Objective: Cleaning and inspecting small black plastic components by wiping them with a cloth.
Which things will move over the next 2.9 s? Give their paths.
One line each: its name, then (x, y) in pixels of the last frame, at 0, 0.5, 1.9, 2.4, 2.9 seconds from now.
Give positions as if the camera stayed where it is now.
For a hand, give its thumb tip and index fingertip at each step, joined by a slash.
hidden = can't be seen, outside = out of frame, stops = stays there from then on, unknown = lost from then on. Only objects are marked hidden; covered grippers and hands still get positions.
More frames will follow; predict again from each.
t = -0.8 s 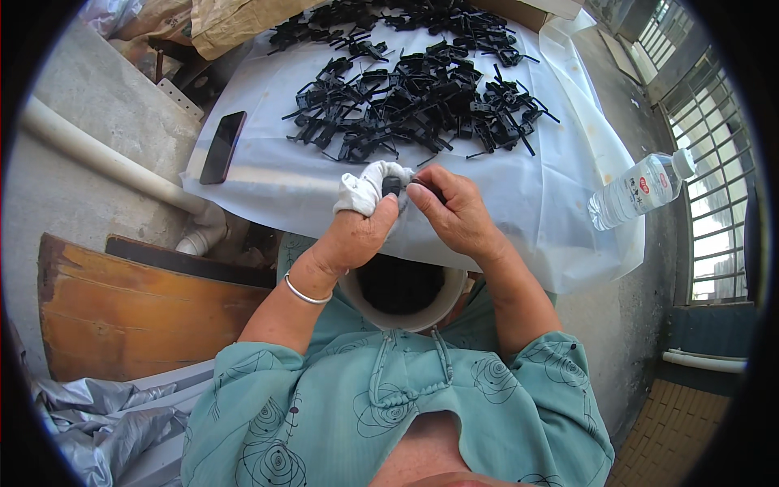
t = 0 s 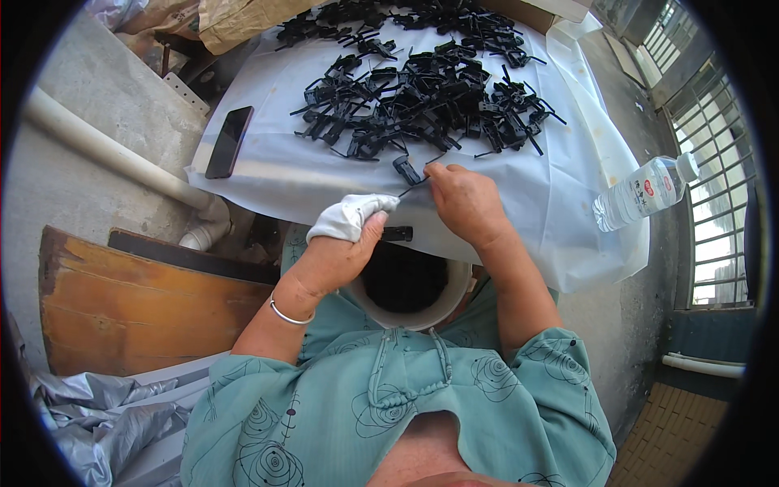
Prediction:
white cloth: (348, 215) (358, 179) (358, 186) (374, 195) (369, 209)
small black plastic component: (408, 172) (400, 178) (392, 180) (402, 192) (393, 197)
left hand: (388, 217)/(393, 206) (394, 175)/(396, 166) (398, 187)/(393, 162) (403, 206)/(412, 184) (400, 210)/(402, 189)
right hand: (438, 181)/(437, 175) (414, 208)/(420, 193) (413, 194)/(412, 201) (414, 199)/(419, 202) (401, 199)/(405, 211)

